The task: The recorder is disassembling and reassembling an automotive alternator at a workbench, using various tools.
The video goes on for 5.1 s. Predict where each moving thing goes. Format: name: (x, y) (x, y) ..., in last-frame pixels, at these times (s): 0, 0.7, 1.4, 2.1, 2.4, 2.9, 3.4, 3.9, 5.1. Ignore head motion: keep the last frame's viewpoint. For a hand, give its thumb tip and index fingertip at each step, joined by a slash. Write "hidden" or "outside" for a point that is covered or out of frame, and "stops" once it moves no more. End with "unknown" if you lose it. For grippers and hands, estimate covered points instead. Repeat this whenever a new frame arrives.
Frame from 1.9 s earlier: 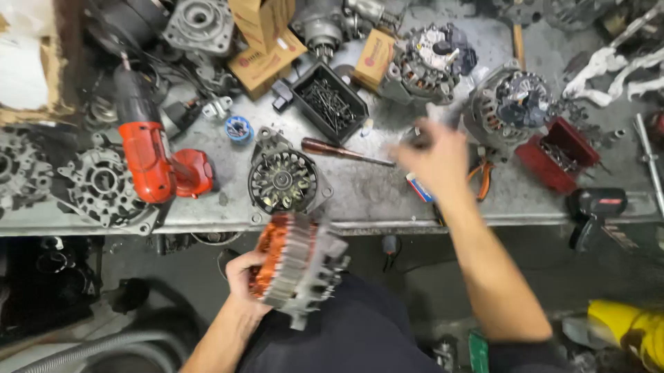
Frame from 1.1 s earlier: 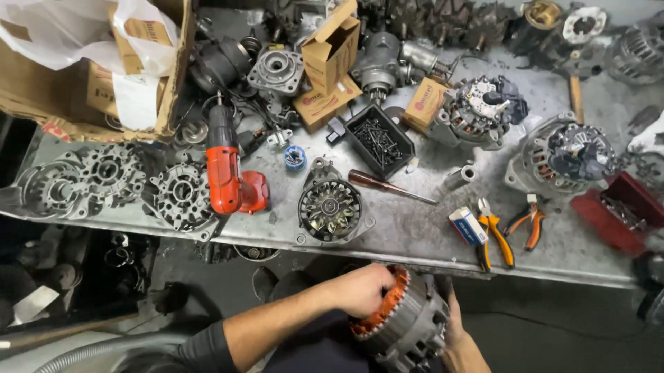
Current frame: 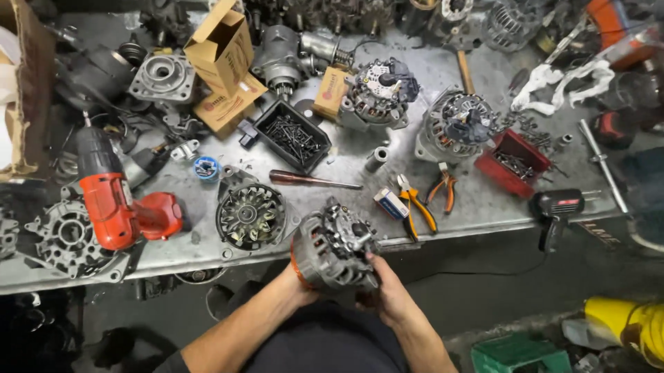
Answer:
alternator rear housing with copper stator: (334, 249) (357, 256) (288, 223) (285, 216) (292, 215) (288, 211) (284, 213) (280, 213) (272, 212)
small black cylindrical cap: (359, 230) (327, 227) (290, 223) (290, 219) (298, 215) (290, 213) (288, 214) (285, 215) (274, 212)
left hand: (324, 227)/(349, 231) (302, 274)/(309, 262) (239, 226)/(248, 202) (250, 225)/(245, 204) (252, 217)/(252, 199) (247, 209)/(256, 190) (246, 212)/(253, 189) (245, 213)/(252, 193) (228, 201)/(245, 184)
right hand: (371, 255)/(351, 261) (384, 223)/(351, 211) (318, 233)/(321, 192) (314, 223)/(312, 183) (327, 207)/(319, 182) (317, 210)/(318, 179) (307, 246)/(310, 184) (301, 244)/(307, 187) (303, 204)/(301, 182)

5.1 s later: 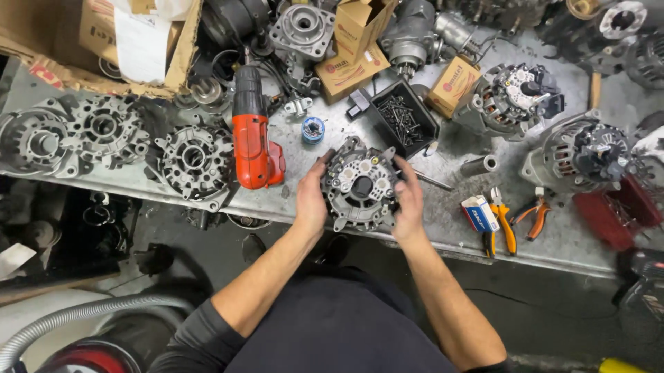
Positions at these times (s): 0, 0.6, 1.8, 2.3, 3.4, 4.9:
alternator rear housing with copper stator: (360, 186) (395, 236) (368, 266) (364, 258) (353, 262) (344, 250)
red-handled screwdriver: (425, 178) (425, 178) (425, 178) (425, 178) (425, 178) (439, 219)
small black cylindrical cap: (362, 186) hidden hidden hidden (385, 256) (364, 229)
left hand: (319, 166)/(334, 151) (368, 230)/(362, 187) (356, 243)/(372, 246) (331, 225)/(365, 228) (309, 231)/(345, 231) (333, 221)/(357, 225)
right hand: (399, 185)/(393, 159) (445, 228)/(412, 207) (400, 282)/(384, 218) (400, 232)/(366, 221) (397, 256)/(370, 226) (442, 259)/(434, 277)

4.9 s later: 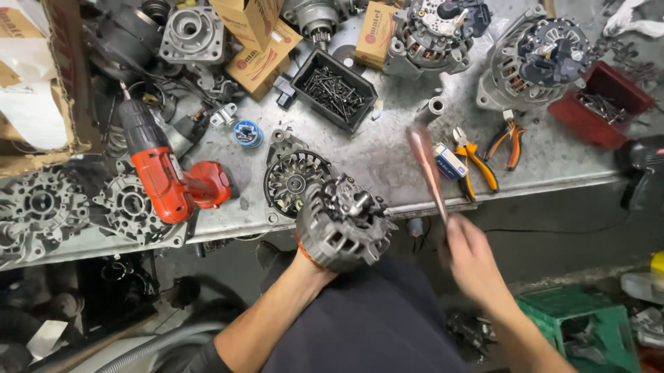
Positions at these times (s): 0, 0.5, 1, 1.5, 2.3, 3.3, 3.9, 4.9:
alternator rear housing with copper stator: (344, 223) (349, 217) (346, 217) (351, 217) (357, 216) (427, 220) (423, 225) (410, 235)
red-handled screwdriver: (432, 178) (497, 221) (468, 224) (501, 230) (415, 166) (417, 133) stops
small black cylindrical cap: (362, 200) (375, 203) (373, 206) (385, 207) hidden (384, 142) hidden hidden
left hand: (331, 196)/(354, 197) (322, 193)/(345, 187) (329, 195)/(347, 189) (338, 189)/(357, 183) (347, 189)/(368, 186) (407, 170)/(395, 142) (408, 240)/(407, 173) (386, 258)/(386, 186)
right hand: (451, 223)/(445, 243) (477, 271)/(460, 283) (460, 283)/(450, 291) (480, 282)/(464, 294) (419, 189)/(424, 193) (472, 234)/(444, 206) (471, 254)/(439, 194) (430, 274)/(453, 206)

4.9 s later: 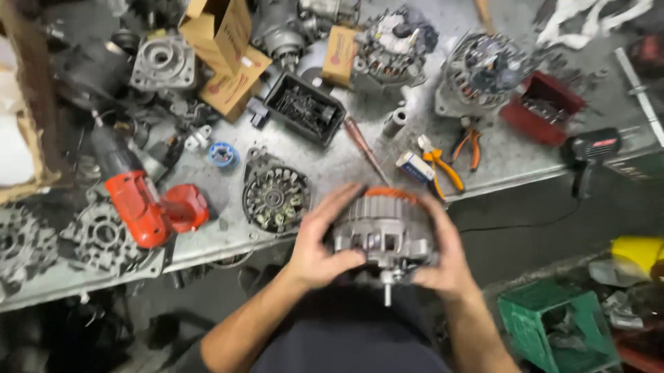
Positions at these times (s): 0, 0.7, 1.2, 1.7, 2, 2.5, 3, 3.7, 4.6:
alternator rear housing with copper stator: (384, 233) (372, 253) (372, 241) (376, 255) (372, 249) (371, 247) (360, 258) (338, 232) (352, 269)
left hand: (362, 261)/(354, 187) (358, 252)/(357, 203) (337, 251)/(341, 198) (333, 239)/(339, 210) (336, 227)/(342, 197) (351, 215)/(355, 192) (351, 202)/(358, 201) (299, 185)/(330, 184) (293, 208)/(327, 209)
right hand: (407, 270)/(422, 198) (407, 277)/(390, 219) (416, 276)/(396, 203) (433, 269)/(400, 217) (424, 256)/(395, 213) (411, 241)/(388, 210) (373, 245)/(371, 228) (406, 216)/(357, 225) (368, 291)/(381, 219)

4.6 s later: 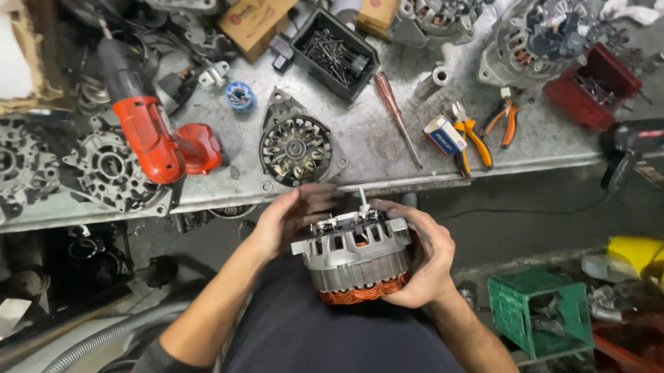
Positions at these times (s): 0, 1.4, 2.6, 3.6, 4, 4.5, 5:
alternator rear housing with copper stator: (356, 257) (357, 231) (429, 209) (420, 207) (426, 211) (420, 231) (411, 257)
left hand: (300, 187)/(334, 191) (314, 189)/(360, 193) (384, 183)/(417, 177) (382, 163)/(418, 172) (391, 187)/(403, 170) (391, 201)/(409, 175) (390, 233)/(410, 217)
right hand: (369, 282)/(392, 209) (360, 265)/(409, 219) (472, 245)/(457, 188) (491, 216)/(456, 168) (474, 199)/(445, 180) (474, 251)/(462, 204) (434, 259)/(440, 222)

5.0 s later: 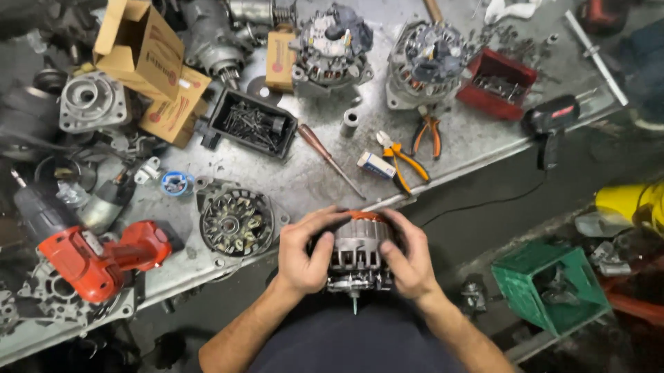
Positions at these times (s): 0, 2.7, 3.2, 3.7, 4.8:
alternator rear housing with copper stator: (358, 252) hidden hidden (413, 236) (296, 238)

